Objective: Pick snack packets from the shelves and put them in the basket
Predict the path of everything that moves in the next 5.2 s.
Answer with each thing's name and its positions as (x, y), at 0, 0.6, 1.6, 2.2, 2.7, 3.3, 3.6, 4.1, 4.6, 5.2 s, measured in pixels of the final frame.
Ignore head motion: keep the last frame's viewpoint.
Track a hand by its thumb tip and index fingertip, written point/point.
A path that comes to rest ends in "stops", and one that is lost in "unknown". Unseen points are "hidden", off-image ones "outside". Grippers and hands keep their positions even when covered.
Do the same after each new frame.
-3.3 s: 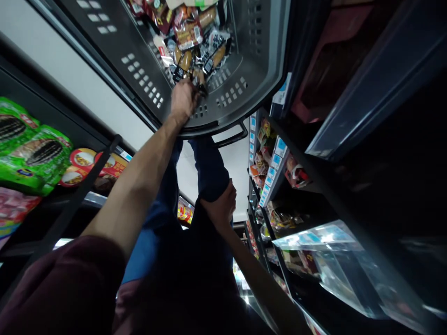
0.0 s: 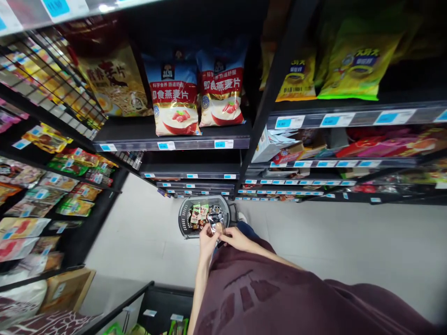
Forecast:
small black packet with a tan snack: (217, 224) (219, 225) (235, 225) (229, 222) (223, 210) (222, 210) (221, 210) (224, 212) (232, 222) (236, 222)
left hand: (222, 230)/(218, 225) (225, 230)/(220, 225) (241, 235)/(230, 224) (238, 230)/(226, 219) (220, 220)/(216, 214) (223, 220)/(215, 214) (227, 221)/(215, 214) (229, 223)/(218, 217) (236, 238)/(223, 230) (240, 238)/(229, 232)
right hand: (219, 236)/(220, 242) (220, 217)/(219, 219) (238, 213)/(236, 221) (233, 210)/(234, 217) (226, 223)/(226, 210) (226, 216)/(223, 207) (228, 212)/(227, 207) (229, 212)/(228, 212) (235, 227)/(236, 218) (239, 226)/(240, 219)

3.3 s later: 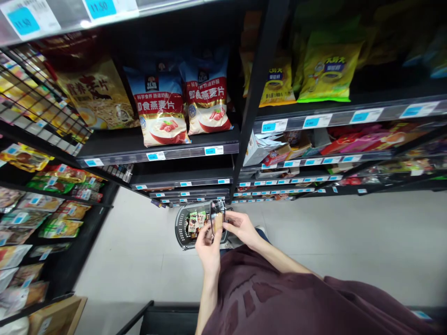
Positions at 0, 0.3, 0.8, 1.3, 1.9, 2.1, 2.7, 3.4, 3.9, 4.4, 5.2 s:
small black packet with a tan snack: (217, 219) (217, 219) (220, 221) (228, 232) (232, 231) (232, 232) (229, 234) (229, 236) (226, 235) (226, 234) (224, 230)
left hand: (219, 229)/(211, 224) (223, 230)/(211, 223) (226, 232)/(214, 227) (233, 248)/(220, 240) (238, 248)/(226, 243) (238, 247)/(227, 243) (230, 251)/(222, 235) (228, 249)/(225, 234) (227, 252)/(218, 238) (229, 252)/(218, 240) (227, 250)/(214, 236)
right hand: (222, 225)/(218, 215) (223, 221)/(222, 215) (225, 221)/(224, 220) (231, 236)/(231, 226) (235, 235)/(235, 228) (235, 236)/(235, 227) (231, 241)/(236, 230) (231, 240)/(237, 234) (231, 242)/(235, 236) (232, 240)/(236, 234) (230, 232)/(233, 230)

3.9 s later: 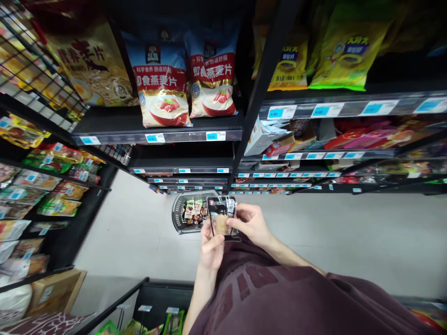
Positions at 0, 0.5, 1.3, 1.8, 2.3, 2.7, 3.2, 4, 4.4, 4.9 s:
small black packet with a tan snack: (221, 218) (222, 217) (220, 214) (220, 214) (221, 216) (222, 216) (223, 214) (224, 209) (224, 209) (227, 208)
left hand: (222, 234)/(214, 221) (224, 234)/(213, 223) (222, 232)/(210, 219) (223, 232)/(211, 222) (222, 229)/(214, 218) (218, 225)/(216, 214) (218, 221)/(219, 216) (220, 220)/(214, 215) (224, 221)/(215, 217) (228, 220)/(221, 217)
right hand: (226, 224)/(231, 220) (227, 223)/(231, 218) (226, 215)/(229, 214) (226, 212)/(229, 215) (227, 213)/(231, 216) (227, 217)/(231, 217) (226, 214)/(231, 217) (229, 208)/(231, 213) (232, 206)/(233, 213) (236, 204)/(235, 207)

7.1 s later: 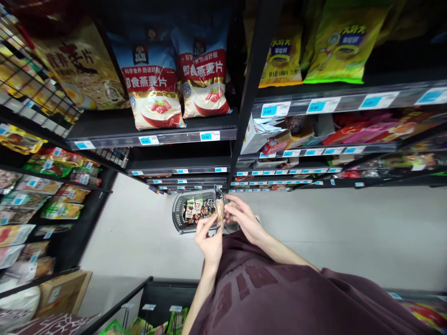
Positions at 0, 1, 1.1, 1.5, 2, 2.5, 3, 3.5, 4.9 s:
small black packet with a tan snack: (220, 208) (229, 216) (230, 217) (234, 215) (233, 220) (227, 234) (222, 232) (217, 230) (255, 191)
left hand: (222, 222)/(217, 215) (236, 236)/(242, 239) (237, 237)/(243, 240) (237, 233)/(247, 238) (227, 229)/(227, 225) (222, 235)/(217, 234) (221, 238)/(215, 234) (219, 239)/(212, 236) (247, 204)/(257, 188)
right hand: (227, 206)/(225, 198) (231, 205)/(229, 211) (231, 205)/(229, 213) (234, 207)/(233, 216) (232, 212)/(230, 219) (223, 225)/(224, 230) (220, 223)/(223, 230) (216, 223)/(219, 231) (266, 183)/(258, 179)

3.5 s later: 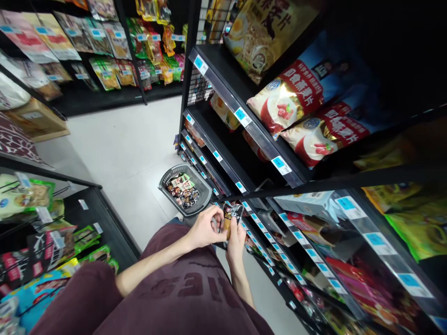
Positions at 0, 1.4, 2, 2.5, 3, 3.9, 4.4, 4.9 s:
small black packet with a tan snack: (229, 223) (278, 232) (303, 237) (326, 253) (330, 265) (322, 290) (318, 290) (300, 280)
left hand: (226, 231)/(224, 223) (259, 231)/(284, 232) (298, 233)/(288, 229) (324, 247)/(310, 243) (328, 262)/(318, 252) (305, 284)/(315, 293) (317, 286)/(306, 279) (303, 266)/(295, 259)
right hand: (233, 218)/(225, 224) (295, 237)/(286, 227) (325, 246)/(312, 241) (350, 269)/(332, 267) (353, 277)/(338, 266) (341, 289)/(327, 279) (332, 281)/(320, 278) (305, 269)/(298, 268)

